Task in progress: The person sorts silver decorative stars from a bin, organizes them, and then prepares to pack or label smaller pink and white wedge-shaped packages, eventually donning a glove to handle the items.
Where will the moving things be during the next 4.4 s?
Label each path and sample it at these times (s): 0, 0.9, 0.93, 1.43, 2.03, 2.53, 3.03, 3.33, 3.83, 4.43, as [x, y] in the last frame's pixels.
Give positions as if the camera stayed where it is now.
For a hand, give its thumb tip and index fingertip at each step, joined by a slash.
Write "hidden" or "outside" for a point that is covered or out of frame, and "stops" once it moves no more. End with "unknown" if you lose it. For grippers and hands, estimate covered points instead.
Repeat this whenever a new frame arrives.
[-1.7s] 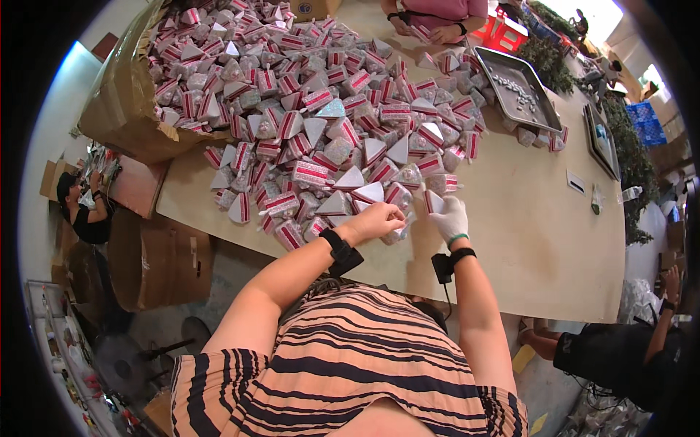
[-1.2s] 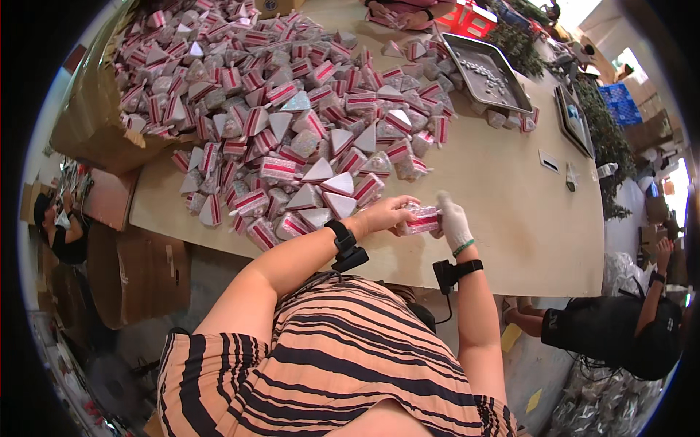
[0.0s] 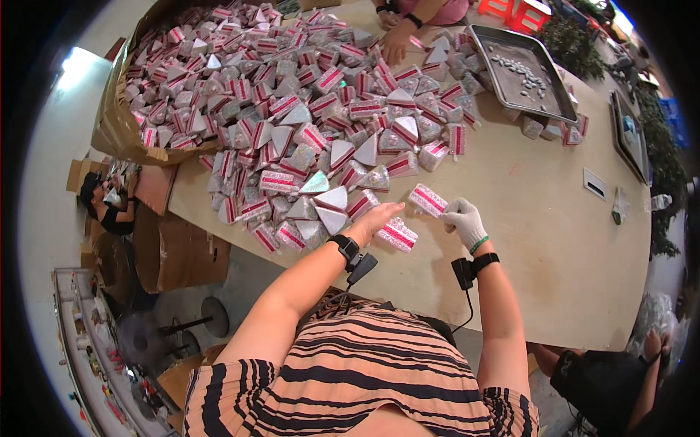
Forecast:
pink and white wedge package: [397, 234] [397, 234] [397, 234] [397, 234] [397, 234] [397, 234] [397, 234] [402, 239] [496, 206] [580, 214]
pink and white wedge package: [428, 200] [420, 215] [420, 214] [419, 217] [396, 212] [395, 211] [429, 209] [580, 182] stops
left hand: [400, 206]/[400, 208] [406, 211]/[407, 208] [406, 209]/[407, 207] [421, 224]/[405, 207] [398, 218]/[384, 202] [395, 217]/[380, 203] [416, 224]/[404, 198] [395, 254]/[405, 227] [480, 192]/[479, 170] [442, 153]/[454, 137]
right hand: [445, 215]/[451, 215] [436, 217]/[429, 229] [435, 216]/[428, 228] [432, 220]/[439, 227] [549, 113]/[536, 111] [459, 204]/[455, 201] [435, 216]/[437, 208] [472, 221]/[484, 214] [450, 255]/[451, 251] [518, 170]/[515, 160]

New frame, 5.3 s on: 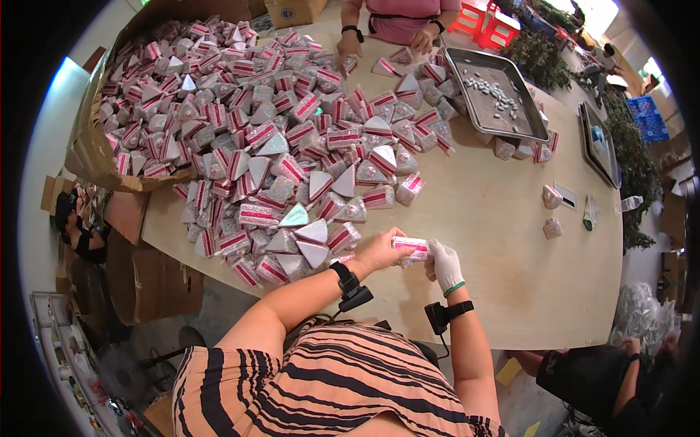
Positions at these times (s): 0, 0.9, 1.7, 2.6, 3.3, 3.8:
pink and white wedge package: [410, 249] [341, 253] [373, 270] [359, 275] [349, 279] [403, 276]
pink and white wedge package: [409, 189] [405, 190] [427, 220] [383, 247] [385, 259] [428, 259]
left hand: [413, 251]/[404, 238] [339, 244]/[340, 240] [380, 256]/[384, 248] [382, 258]/[378, 250] [380, 262]/[374, 261] [426, 252]/[427, 260]
right hand: [433, 240]/[428, 257] [411, 177]/[427, 186] [437, 203]/[445, 220] [399, 236]/[402, 256] [406, 247]/[406, 268] [479, 256]/[469, 270]

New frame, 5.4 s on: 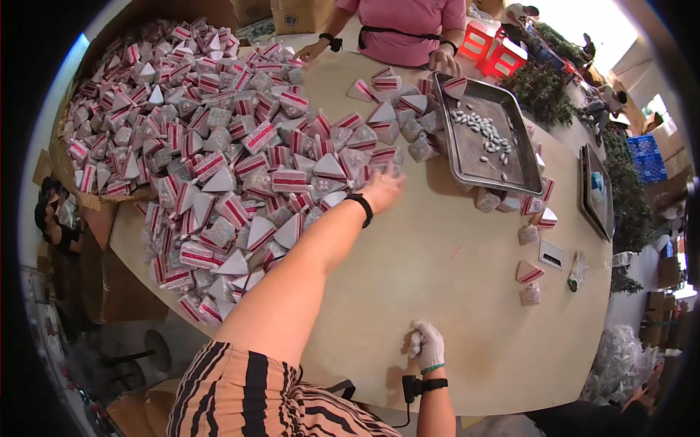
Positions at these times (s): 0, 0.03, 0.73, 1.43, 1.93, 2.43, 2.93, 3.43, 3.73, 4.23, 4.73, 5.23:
pink and white wedge package: [385, 172] [385, 169] [355, 229] [363, 305] [369, 308] [349, 315] [267, 256] [331, 258] [457, 258] [525, 243] stops
pink and white wedge package: hidden hidden hidden hidden hidden hidden [286, 305] [324, 302] [353, 300] [315, 328] [310, 332] [459, 281]
left hand: [386, 194]/[396, 185] [383, 193]/[392, 184] [345, 220]/[348, 226] [376, 302]/[368, 296] [362, 310]/[362, 307] [337, 329]/[329, 310] [244, 257]/[253, 262] [312, 260]/[324, 270] [347, 286]/[340, 251] [316, 338]/[327, 310] [320, 344]/[315, 323] [335, 254]/[341, 242]
right hand: [422, 324]/[414, 326] [423, 324]/[415, 326] [453, 266]/[440, 272] [376, 289]/[382, 309] [382, 305]/[381, 325] [348, 332]/[358, 333] [353, 312]/[360, 301] [344, 305]/[354, 289] [361, 310]/[367, 291] [338, 301]/[335, 318] [338, 315]/[350, 321] [347, 337]/[358, 327]

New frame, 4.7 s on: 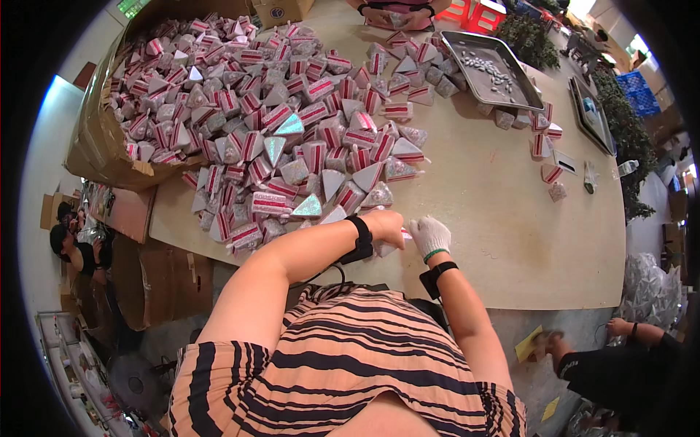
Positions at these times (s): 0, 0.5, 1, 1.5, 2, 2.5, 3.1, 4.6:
pink and white wedge package: [394, 239] [501, 177] [530, 155] stops
pink and white wedge package: [400, 169] [407, 168] [439, 198] [432, 215] [464, 184] [530, 176] stops
pink and white wedge package: [407, 151] [407, 151] [407, 151] [407, 151] [407, 151] [431, 161] [425, 216] [545, 200]
left hand: [406, 247]/[395, 233] [398, 174]/[400, 165] [424, 206]/[423, 190] [422, 211]/[419, 216] [442, 184]/[439, 173] [422, 168]/[429, 153] [423, 216]/[427, 218] [404, 163]/[391, 158]
right hand: [414, 222]/[422, 229] [424, 242]/[431, 232] [450, 195]/[443, 203] [439, 198]/[433, 216] [434, 230]/[438, 232] [451, 215]/[451, 214] [444, 206]/[440, 219] [436, 215]/[443, 209]

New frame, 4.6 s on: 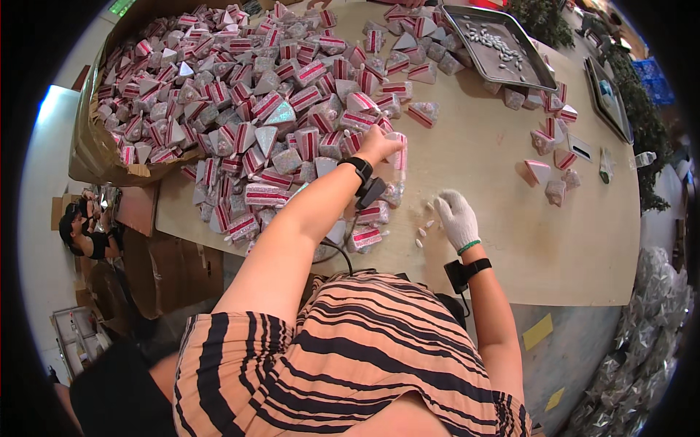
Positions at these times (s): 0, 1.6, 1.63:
pink and white wedge package: [396, 151] [461, 175] [464, 174]
left hand: [405, 147]/[392, 141] [397, 200]/[403, 173] [393, 204]/[400, 176]
right hand: [437, 205]/[446, 197] [449, 218]/[449, 221] [441, 221]/[443, 223]

